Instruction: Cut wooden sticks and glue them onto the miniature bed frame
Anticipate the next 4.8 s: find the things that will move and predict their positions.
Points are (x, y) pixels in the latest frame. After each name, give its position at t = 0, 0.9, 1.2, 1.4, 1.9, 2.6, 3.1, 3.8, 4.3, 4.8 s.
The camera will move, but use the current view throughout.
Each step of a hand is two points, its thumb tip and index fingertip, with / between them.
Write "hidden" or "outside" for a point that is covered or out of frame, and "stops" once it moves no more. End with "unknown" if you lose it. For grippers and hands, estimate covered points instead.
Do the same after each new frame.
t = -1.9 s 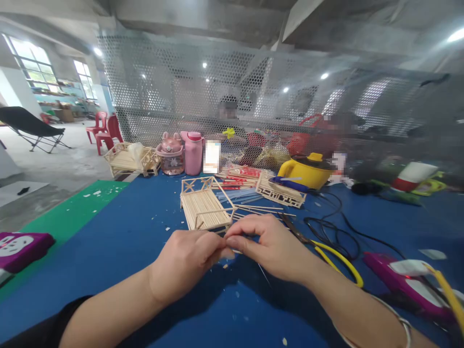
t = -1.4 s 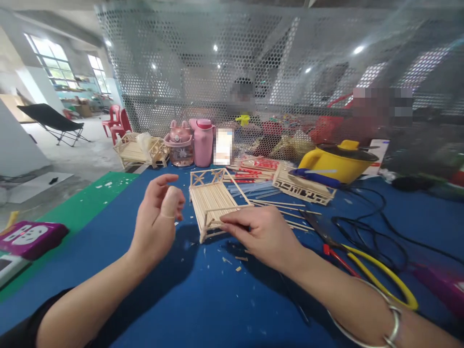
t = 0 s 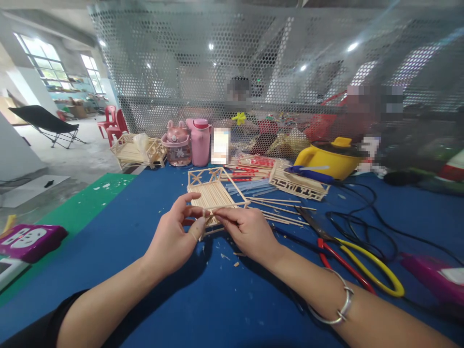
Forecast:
short wooden stick piece: (210, 214) (211, 214) (222, 228) (223, 269) (223, 274) stops
short wooden stick piece: hidden hidden hidden (244, 240) (244, 240) (241, 237) (211, 218) (210, 219) (214, 243) (214, 243)
left hand: (205, 218)/(200, 196) (205, 219)/(201, 194) (193, 212)/(185, 187) (199, 219)/(195, 202) (196, 214)/(194, 201) (195, 204)/(199, 201) (201, 207)/(205, 204) (202, 207)/(206, 203) (202, 207)/(206, 203) (216, 242)/(217, 249)
right hand: (218, 217)/(207, 212) (217, 217)/(207, 213) (230, 233)/(220, 231) (233, 267)/(226, 271) (273, 263)/(267, 266) (243, 234)/(242, 240) (219, 221)/(215, 221) (219, 221)/(212, 218) (235, 229)/(215, 215) (307, 251)/(301, 254)

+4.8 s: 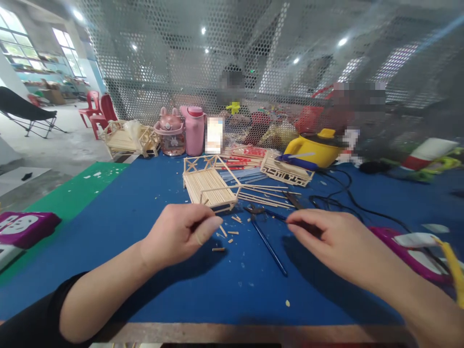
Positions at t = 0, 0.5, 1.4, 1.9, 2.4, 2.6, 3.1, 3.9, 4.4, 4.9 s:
red and yellow handled scissors: (299, 205) (319, 227) (318, 227) (357, 241) stops
short wooden stick piece: (236, 218) (236, 218) (236, 218) (239, 221) (213, 196) (206, 192) (204, 195) (204, 196) (204, 197) (268, 215)
left hand: (214, 218)/(214, 226) (222, 233)/(224, 238) (222, 232)/(222, 235) (236, 224)/(237, 230) (194, 185)/(185, 179) (190, 195)/(189, 176) (200, 203)/(200, 180) (202, 199)/(200, 180) (200, 202)/(200, 182) (214, 206)/(217, 193)
right hand: (292, 225)/(287, 228) (319, 239)/(317, 231) (327, 238)/(331, 238) (262, 223)/(258, 226) (215, 192)/(213, 196) (213, 196)/(207, 193) (210, 195)/(203, 194) (210, 197)/(205, 197) (210, 199)/(205, 199) (274, 215)/(273, 205)

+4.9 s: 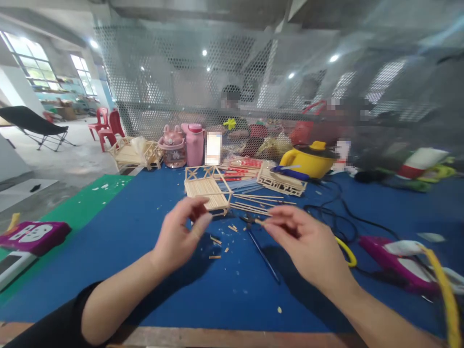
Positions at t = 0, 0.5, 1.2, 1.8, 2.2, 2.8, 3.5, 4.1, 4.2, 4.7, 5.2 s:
blue-handled cutting pliers: (257, 238) (257, 238) (258, 232) (277, 242) (261, 244) (260, 242) (272, 230) (267, 230) stops
short wooden stick piece: (259, 222) (260, 255) (237, 228) (236, 223) (239, 227) (238, 228) (230, 220) (217, 220) (221, 225) (221, 231) (225, 225)
left hand: (209, 214)/(211, 202) (259, 260)/(263, 260) (241, 224)/(235, 226) (245, 226)/(238, 226) (245, 227)/(234, 227) (247, 232)/(245, 234) (233, 221)/(235, 224) (219, 222)/(217, 232) (222, 228)/(218, 241) (226, 237)/(220, 247) (226, 231)/(229, 232)
right hand: (262, 222)/(261, 213) (267, 258)/(263, 247) (259, 252)/(265, 220) (281, 256)/(257, 224) (288, 271)/(256, 223) (273, 264)/(256, 230) (280, 265)/(256, 239) (246, 224)/(243, 212) (234, 226)/(226, 221) (224, 228)/(222, 231) (228, 222)/(227, 227)

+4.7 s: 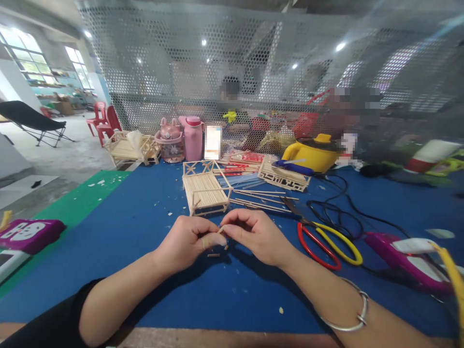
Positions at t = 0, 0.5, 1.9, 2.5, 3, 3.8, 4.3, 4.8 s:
red and yellow handled scissors: (317, 235) (317, 235) (317, 235) (317, 235) (314, 232) (346, 234) (295, 265) (292, 268)
short wooden stick piece: (220, 230) (225, 224) (199, 202) (206, 211) (214, 214) (246, 220) (245, 215) (246, 218)
left hand: (226, 236)/(219, 246) (225, 229)/(229, 231) (198, 209)/(198, 181) (204, 213)/(202, 222) (209, 215)/(212, 222) (247, 218)/(245, 228) (242, 215)/(247, 219) (246, 219)/(251, 226)
right hand: (223, 227)/(221, 230) (228, 220)/(226, 226) (204, 203)/(200, 202) (212, 215)/(205, 216) (307, 227)/(303, 223) (334, 239)/(330, 220) (271, 260)/(259, 247) (267, 269)/(252, 244)

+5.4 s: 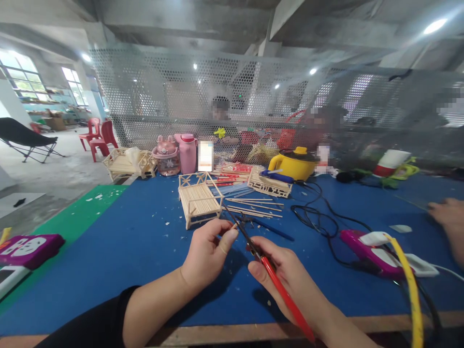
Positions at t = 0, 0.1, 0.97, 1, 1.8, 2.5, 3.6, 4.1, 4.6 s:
red and yellow handled scissors: (267, 264) (268, 264) (269, 272) (270, 273) (275, 275) (303, 245) stops
short wooden stick piece: (235, 226) (235, 226) (237, 233) (237, 233) (245, 243) (235, 235) (195, 212) stops
left hand: (236, 230)/(237, 233) (235, 231)/(238, 230) (235, 239)/(236, 248) (236, 239)/(237, 248) (244, 249)/(244, 254) (234, 242)/(231, 249) (195, 218)/(196, 193) (194, 216)/(195, 192) (193, 214)/(195, 193)
right hand: (244, 265)/(244, 258) (243, 268)/(246, 260) (249, 266)/(250, 266) (249, 267)/(251, 267) (254, 263)/(254, 272) (252, 228)/(249, 226) (198, 210)/(197, 212) (198, 212)/(194, 215) (198, 212)/(193, 210)

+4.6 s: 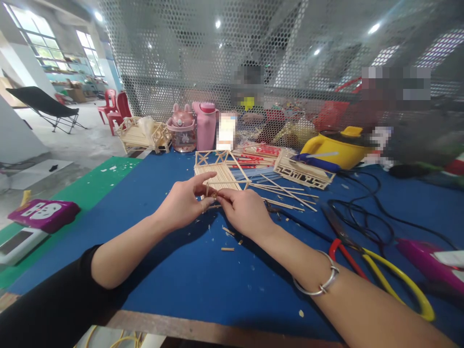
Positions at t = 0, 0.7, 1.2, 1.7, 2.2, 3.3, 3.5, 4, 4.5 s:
blue hot glue gun: (318, 162) (318, 162) (318, 162) (312, 159) hidden (256, 192) (256, 191) (260, 192) (258, 188)
short wooden stick piece: (213, 194) (213, 193) (225, 194) (194, 174) (209, 187) stops
left hand: (213, 199)/(216, 173) (202, 192)/(208, 164) (218, 188)/(218, 191) (191, 172)/(196, 175) (206, 187)/(212, 187) stops
right hand: (218, 196)/(211, 194) (221, 197)/(213, 195) (221, 204)/(222, 212) (313, 158)/(314, 147) unknown

